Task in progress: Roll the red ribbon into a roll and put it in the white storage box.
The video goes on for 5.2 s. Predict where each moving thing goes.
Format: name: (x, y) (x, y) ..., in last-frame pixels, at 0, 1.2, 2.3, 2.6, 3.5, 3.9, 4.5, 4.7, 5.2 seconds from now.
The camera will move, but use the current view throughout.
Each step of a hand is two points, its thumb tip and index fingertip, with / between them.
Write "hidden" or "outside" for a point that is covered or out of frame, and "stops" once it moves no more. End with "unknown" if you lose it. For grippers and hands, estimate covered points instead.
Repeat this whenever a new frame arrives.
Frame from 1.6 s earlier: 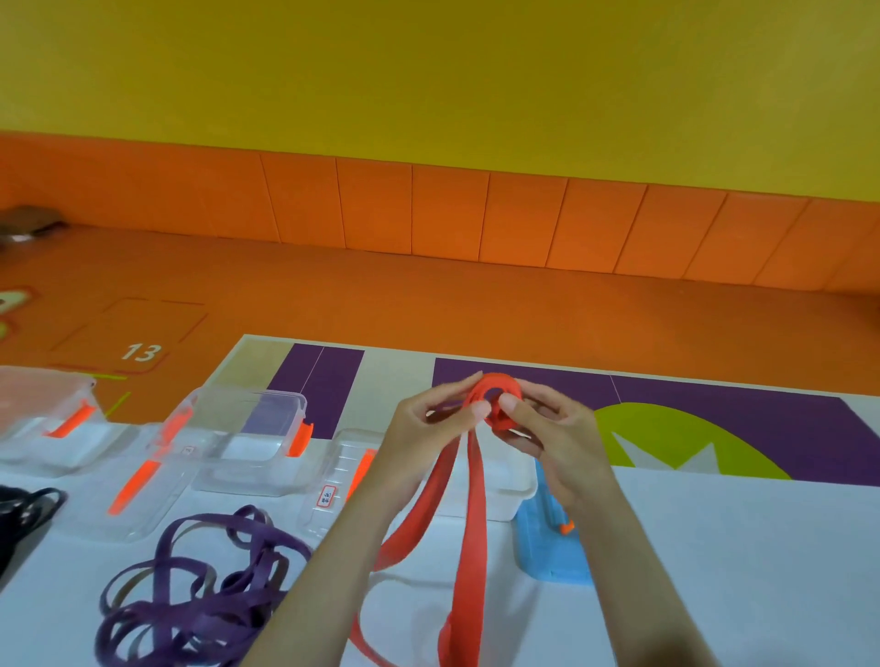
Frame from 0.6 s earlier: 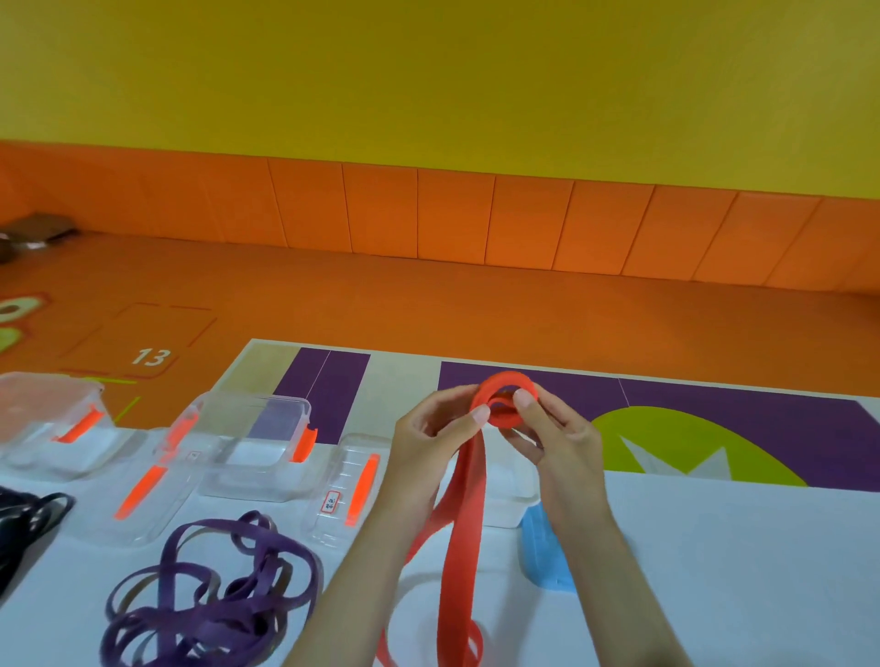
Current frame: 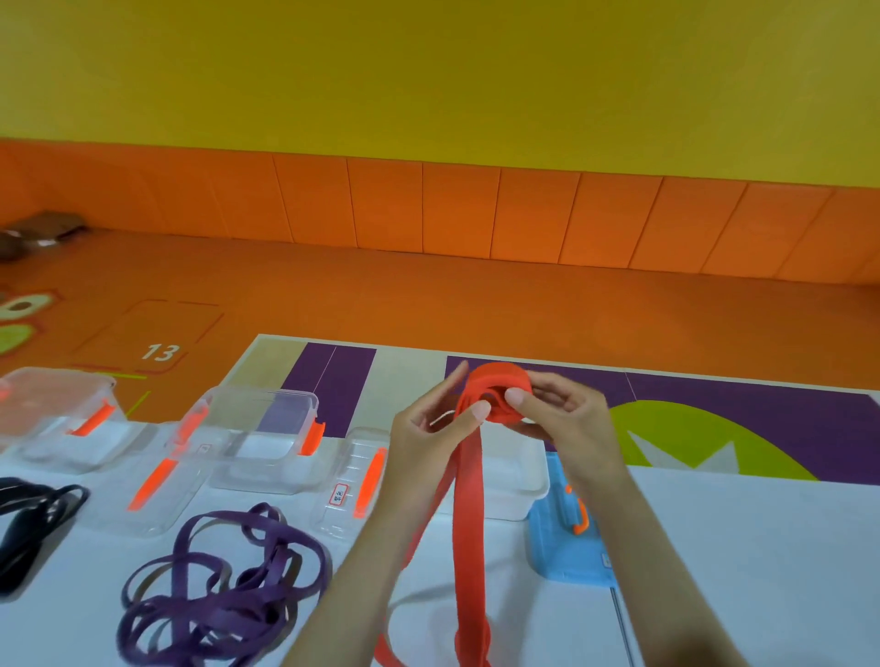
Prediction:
red ribbon: (495, 391) (512, 423) (514, 389) (498, 368) (500, 400) (504, 396) (508, 420) (505, 419) (498, 446)
left hand: (491, 403)/(471, 367) (500, 418)/(494, 390) (489, 396)/(483, 374) (482, 378)/(469, 344) (487, 407)/(481, 382) (481, 399)/(478, 371) (492, 425)/(483, 379) (490, 434)/(478, 401) (485, 452)/(481, 417)
right hand: (509, 396)/(507, 378) (515, 425)/(516, 397) (522, 397)/(521, 367) (501, 382)/(511, 365) (507, 393)/(521, 371) (520, 393)/(525, 361) (524, 412)/(521, 380) (530, 407)/(529, 382) (509, 459)/(509, 417)

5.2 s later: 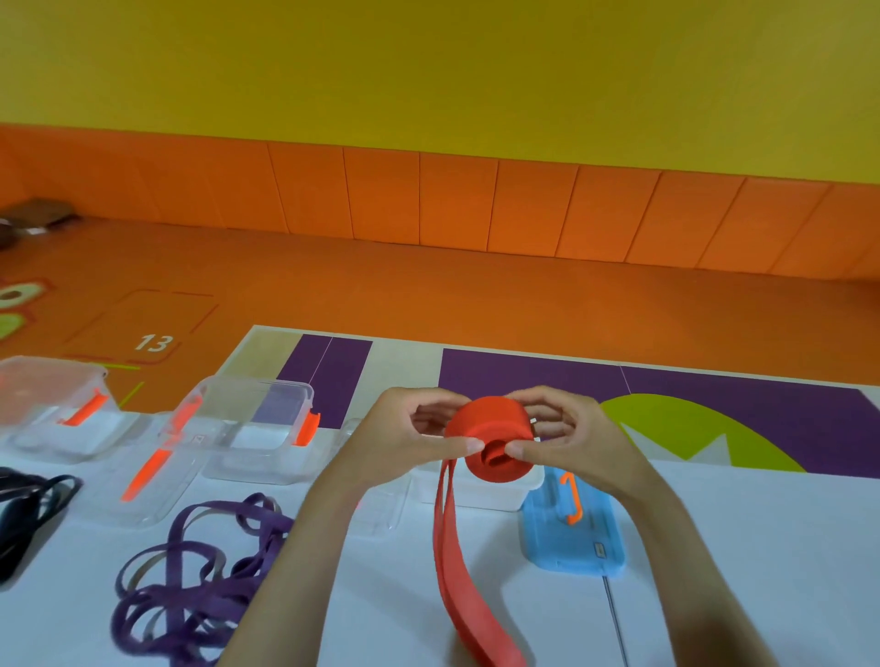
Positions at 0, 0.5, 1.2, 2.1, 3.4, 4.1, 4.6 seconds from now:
red ribbon: (494, 436) (501, 408) (468, 441) (480, 429) (512, 433) (544, 424) (576, 450)
left hand: (481, 441)/(477, 407) (473, 431)/(464, 398) (461, 450)/(452, 415) (472, 432)/(465, 387) (495, 437)/(492, 394) (530, 437)/(520, 401) (559, 465)/(546, 424)
right hand: (504, 449)/(505, 406) (504, 419)/(511, 396) (479, 455)/(484, 415) (487, 452)/(495, 420) (527, 451)/(534, 402) (571, 440)/(573, 402) (597, 472)/(599, 433)

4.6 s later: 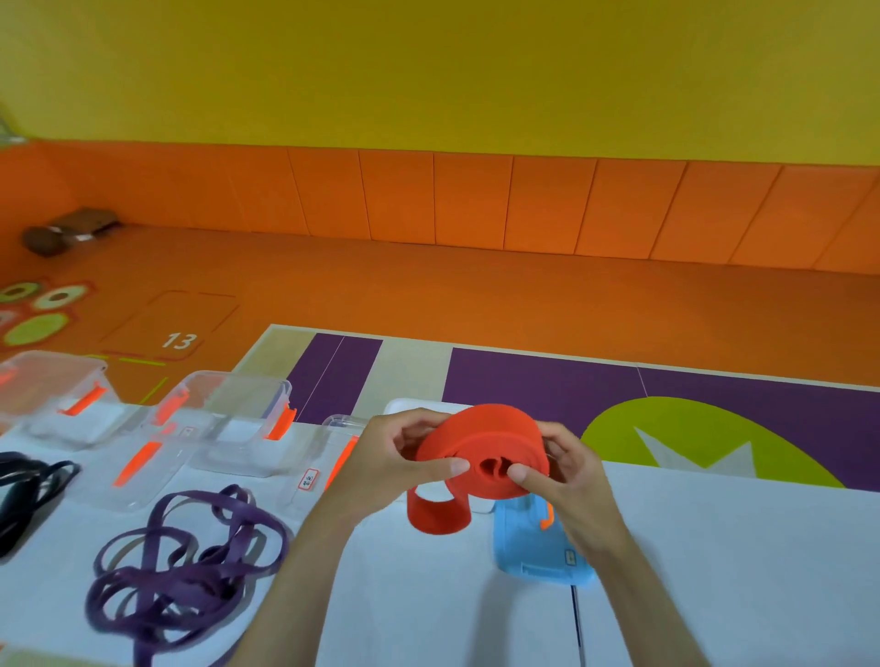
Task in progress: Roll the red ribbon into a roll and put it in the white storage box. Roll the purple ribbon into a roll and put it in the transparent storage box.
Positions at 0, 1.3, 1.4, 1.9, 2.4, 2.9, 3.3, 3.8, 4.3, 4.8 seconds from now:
red ribbon: (488, 450) (397, 520) (373, 503) (336, 462) (407, 427) (443, 442) (445, 456) stops
left hand: (466, 464)/(460, 421) (366, 518)/(362, 487) (337, 498)/(344, 473) (331, 496)/(305, 452) (395, 449)/(383, 412) (438, 455)/(431, 426) (443, 448)/(428, 455) (410, 434)/(418, 424) (221, 543)/(230, 531) (75, 611)/(88, 602)
right hand: (505, 473)/(514, 432) (422, 498)/(421, 471) (394, 488)/(404, 465) (373, 470)/(396, 444) (431, 446)/(434, 439) (461, 466)/(455, 460) (435, 471)/(461, 480) (452, 443)/(450, 431) (332, 546)/(329, 525) (214, 572)/(221, 557)

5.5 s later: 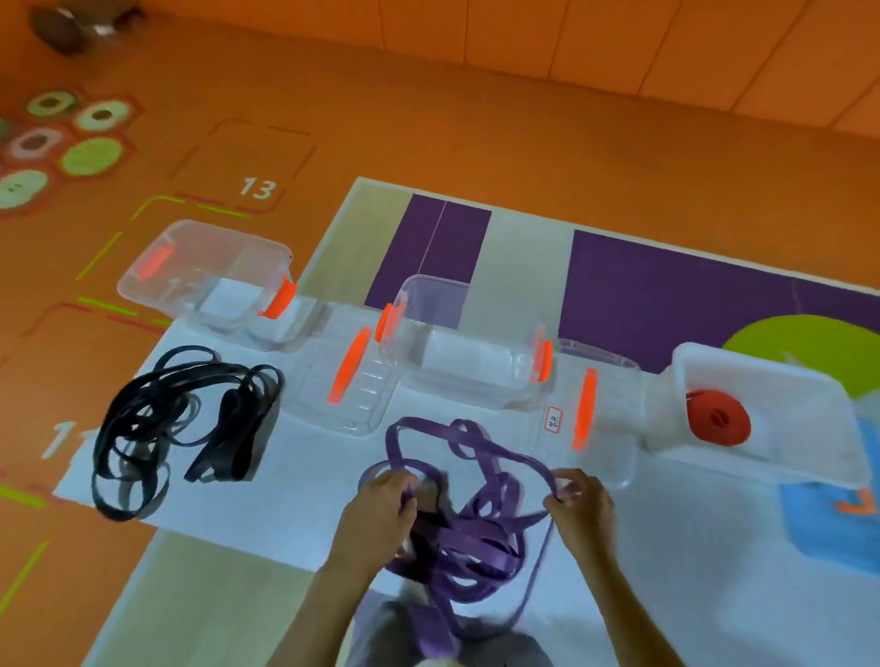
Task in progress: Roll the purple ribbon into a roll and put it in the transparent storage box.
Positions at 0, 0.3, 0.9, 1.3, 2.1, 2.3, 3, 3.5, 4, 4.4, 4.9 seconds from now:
purple ribbon: (465, 529) (471, 529) (469, 526) (460, 525) (441, 491) (442, 488) (431, 477) (443, 479) (444, 474) (419, 474) (427, 455)
left hand: (410, 493)/(418, 486) (446, 464)/(461, 452) (423, 449)/(442, 429) (424, 434)/(423, 436) (373, 358)/(374, 353) (352, 341)/(349, 340) (361, 360)/(361, 349) (399, 419)/(385, 322) (416, 416)/(395, 433) (386, 389)/(347, 403) (404, 379)/(362, 384)
right hand: (549, 505)/(551, 480) (525, 494)/(542, 470) (568, 489)/(580, 480) (586, 496)/(590, 483) (465, 522)/(478, 487) (469, 527)/(485, 508) (431, 449)/(492, 399) (391, 351)/(395, 354) (464, 302)/(463, 293) (496, 368)/(481, 355) (371, 492)/(399, 453)

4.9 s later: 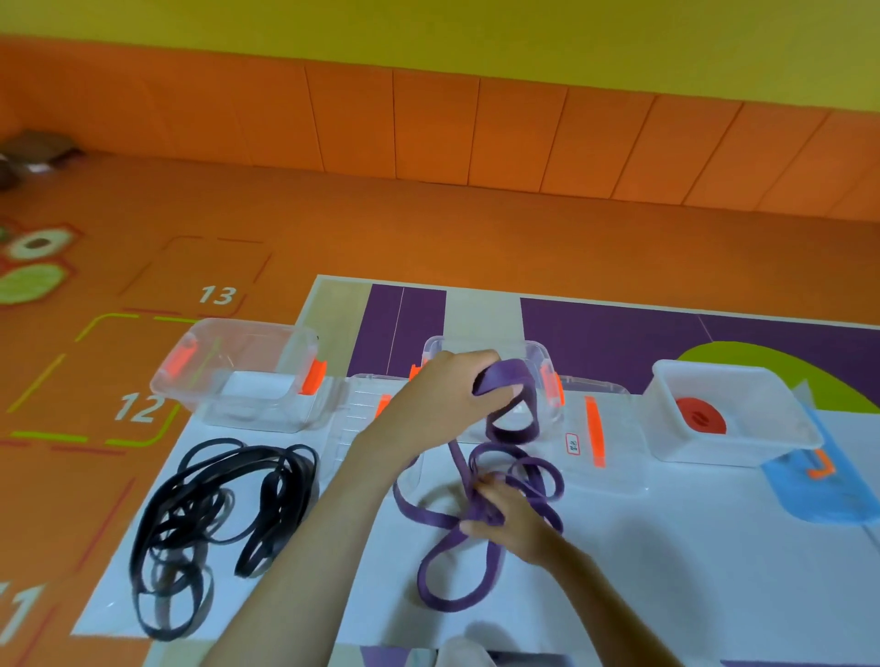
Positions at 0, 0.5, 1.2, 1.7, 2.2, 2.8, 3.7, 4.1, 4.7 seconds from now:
purple ribbon: (488, 488) (509, 498) (495, 494) (527, 487) (502, 488) (515, 482) (501, 490) (503, 481) (494, 488)
left hand: (515, 385)/(481, 396) (447, 347)/(420, 362) (437, 365)/(411, 373) (396, 329)/(371, 337) (423, 341)/(401, 351) (451, 379)/(421, 395) (423, 419)/(428, 396) (433, 414)/(428, 396) (414, 392)/(428, 368)
right hand: (458, 524)/(465, 489) (514, 547)/(526, 526) (501, 545)/(505, 506) (592, 523)/(583, 527) (520, 486)/(535, 474) (512, 391)/(514, 414) (483, 446)/(496, 453) (499, 443)/(508, 435) (504, 439)/(509, 447)

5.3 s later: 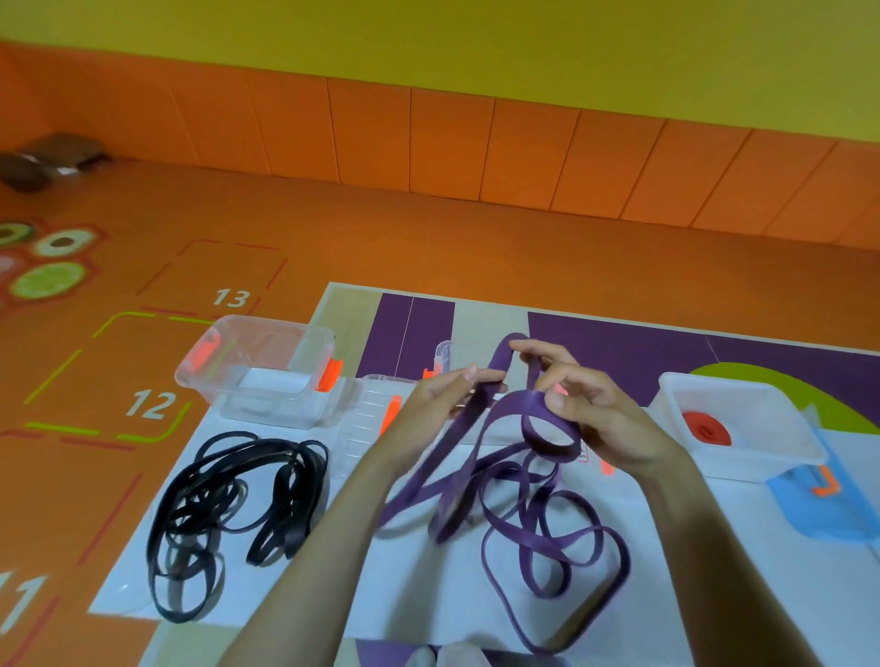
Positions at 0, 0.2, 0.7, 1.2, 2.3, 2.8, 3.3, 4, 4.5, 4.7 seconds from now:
purple ribbon: (502, 474) (511, 484) (507, 477) (492, 495) (505, 481) (525, 511) (525, 517) (525, 490) (513, 490) (511, 500)
left hand: (476, 366)/(504, 377) (508, 397)/(518, 428) (482, 363)/(478, 397) (444, 391)/(430, 379) (432, 470)/(428, 441) (514, 461)/(504, 444) (504, 459)/(497, 439) (512, 418)/(512, 395) (486, 394)/(483, 365) (485, 395)/(478, 381)
right hand: (540, 393)/(535, 402) (551, 374)/(536, 386) (519, 384)/(505, 401) (482, 447)/(471, 432) (531, 425)/(533, 396) (504, 442)/(510, 430) (512, 427)/(524, 418) (520, 385)/(525, 387) (499, 395)/(493, 406) (495, 398)/(479, 406)

